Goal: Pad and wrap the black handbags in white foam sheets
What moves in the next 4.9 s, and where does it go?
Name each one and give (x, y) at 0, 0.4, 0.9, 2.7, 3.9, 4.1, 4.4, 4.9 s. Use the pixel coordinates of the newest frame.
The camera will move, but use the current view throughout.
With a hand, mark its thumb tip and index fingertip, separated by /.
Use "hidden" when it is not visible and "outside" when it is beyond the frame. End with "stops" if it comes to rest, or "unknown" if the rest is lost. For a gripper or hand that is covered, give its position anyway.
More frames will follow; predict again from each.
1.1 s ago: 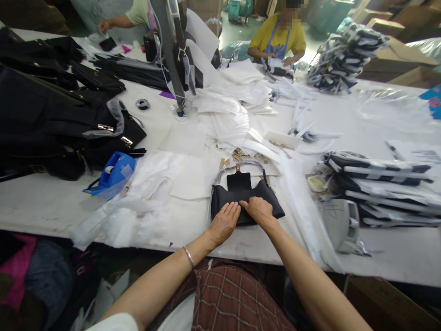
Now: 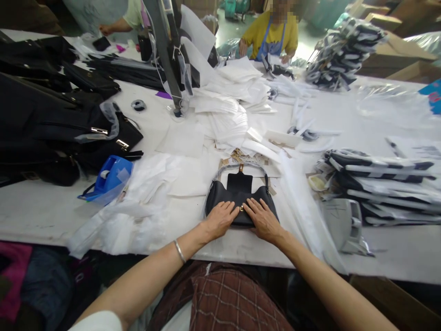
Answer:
left hand: (230, 218)/(238, 209) (234, 216)/(240, 205) (242, 226)/(240, 204) (239, 216)/(239, 199) (236, 210)/(241, 196) (236, 209)/(241, 196) (234, 208)/(242, 197) (226, 211)/(228, 205)
right hand: (250, 228)/(244, 206) (250, 217)/(240, 206) (235, 221)/(234, 198) (241, 210)/(234, 204) (252, 199)/(253, 191) (249, 197)/(251, 188) (244, 198)/(244, 189) (245, 197)/(244, 188)

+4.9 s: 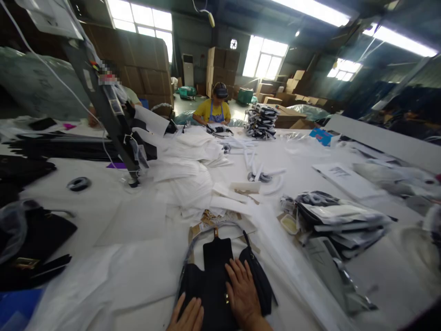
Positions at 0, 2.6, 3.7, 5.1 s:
black handbag with gold clasp: (222, 290) (236, 307) (228, 295) (229, 297)
white foam sheet: (134, 222) (218, 266) (227, 264) (230, 279)
left hand: (210, 324)/(211, 307) outside/(236, 301) (234, 326)/(225, 290) (188, 328)/(188, 330)
right hand: (230, 280)/(225, 265) (234, 262)/(235, 261) (247, 290)/(230, 278) (231, 330)/(222, 301)

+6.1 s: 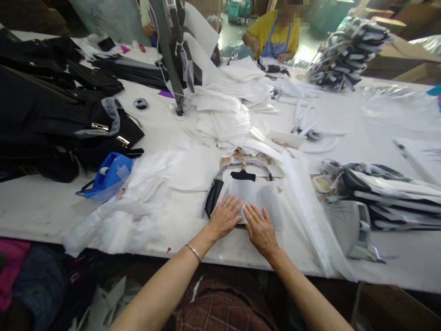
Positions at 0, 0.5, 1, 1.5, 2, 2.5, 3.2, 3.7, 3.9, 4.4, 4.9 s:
right hand: (249, 222)/(244, 208) (243, 210)/(242, 210) (241, 206)/(241, 208) (244, 208)/(244, 208) (245, 211)/(242, 210) (247, 207)/(244, 209) (244, 210)/(242, 208) (247, 209)/(245, 213) (247, 208)/(245, 212) (247, 208)/(245, 212) (245, 196)/(243, 198)

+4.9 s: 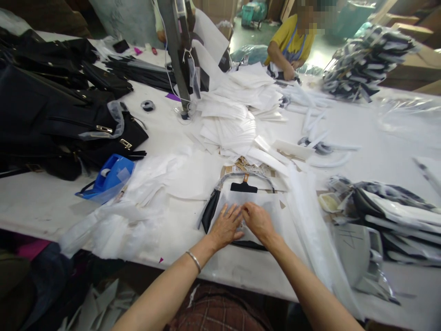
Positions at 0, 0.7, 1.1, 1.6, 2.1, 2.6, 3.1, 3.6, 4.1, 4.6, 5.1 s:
black handbag with gold clasp: (242, 216) (243, 219) (244, 218) (243, 217) (242, 222) (243, 225) (242, 224) (243, 224) (243, 221) (242, 222) (240, 233)
white foam sheet: (247, 215) (246, 221) (249, 224) (247, 220) (245, 223) (245, 228) (243, 227) (244, 228) (244, 223) (246, 226) (243, 233)
left hand: (244, 234)/(246, 214) (246, 225)/(243, 204) (247, 228)/(243, 205) (241, 217)/(239, 201) (237, 221)/(234, 200) (238, 222)/(230, 208) (238, 224)/(228, 212) (237, 216)/(229, 210) (238, 215)/(234, 199) (234, 207)/(231, 203) (234, 228)/(241, 219)
right hand: (245, 210)/(242, 212) (244, 210)/(240, 201) (243, 184)/(245, 184) (244, 202)/(241, 199) (240, 220)/(241, 203) (242, 219)/(245, 213) (241, 217)/(248, 219) (245, 209)/(251, 207) (243, 192)/(250, 179) (243, 217)/(241, 214) (244, 238)/(238, 235)

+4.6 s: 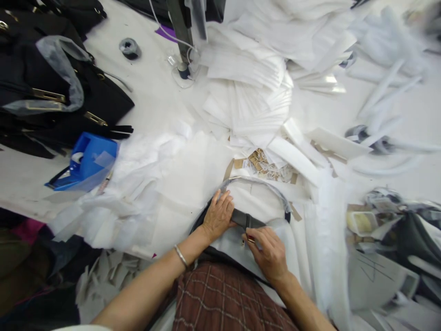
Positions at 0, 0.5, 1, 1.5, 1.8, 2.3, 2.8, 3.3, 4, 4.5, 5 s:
black handbag with gold clasp: (245, 241) (240, 251) (238, 248) stops
white foam sheet: (248, 244) (244, 252) (240, 248) (241, 243) stops
left hand: (238, 214)/(235, 208) (233, 245)/(244, 238) (234, 275)/(234, 270) (228, 269)/(228, 267) (229, 267)/(230, 264) (231, 270)/(233, 267) (230, 275)/(235, 268) (230, 269)/(238, 264) (233, 269)/(239, 259) (233, 266)/(240, 258) (231, 264)/(239, 257)
right hand: (248, 238)/(246, 235) (244, 256)/(238, 249) (243, 259)/(238, 255) (238, 256)/(236, 253) (239, 254)/(237, 255) (237, 252)/(236, 250) (234, 252)/(238, 254) (239, 249)/(238, 250) (240, 245)/(241, 247) (240, 251)/(235, 249) (237, 252)/(238, 254)

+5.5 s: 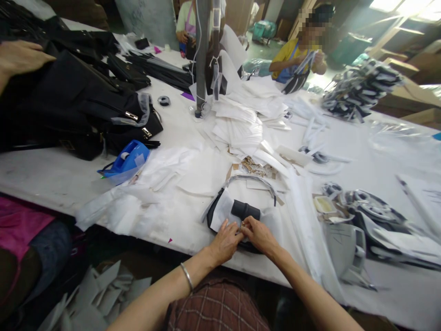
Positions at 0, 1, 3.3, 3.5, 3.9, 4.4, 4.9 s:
black handbag with gold clasp: (243, 222) (243, 201) (240, 203) (243, 201) stops
white foam sheet: (245, 222) (243, 201) (241, 204) (245, 202) stops
white foam tube: hidden hidden (325, 189) (307, 223) (265, 257) (252, 236) (248, 235)
left hand: (236, 242)/(245, 232) (234, 214)/(245, 213) (240, 224)/(249, 216) (235, 218)/(250, 214) (238, 216)/(256, 209) stops
right hand: (244, 227)/(244, 228) (256, 216)/(251, 210) (342, 167)/(334, 167) (333, 206)/(316, 204) (284, 235)/(278, 235) (274, 230)/(265, 227) (256, 227)/(255, 234)

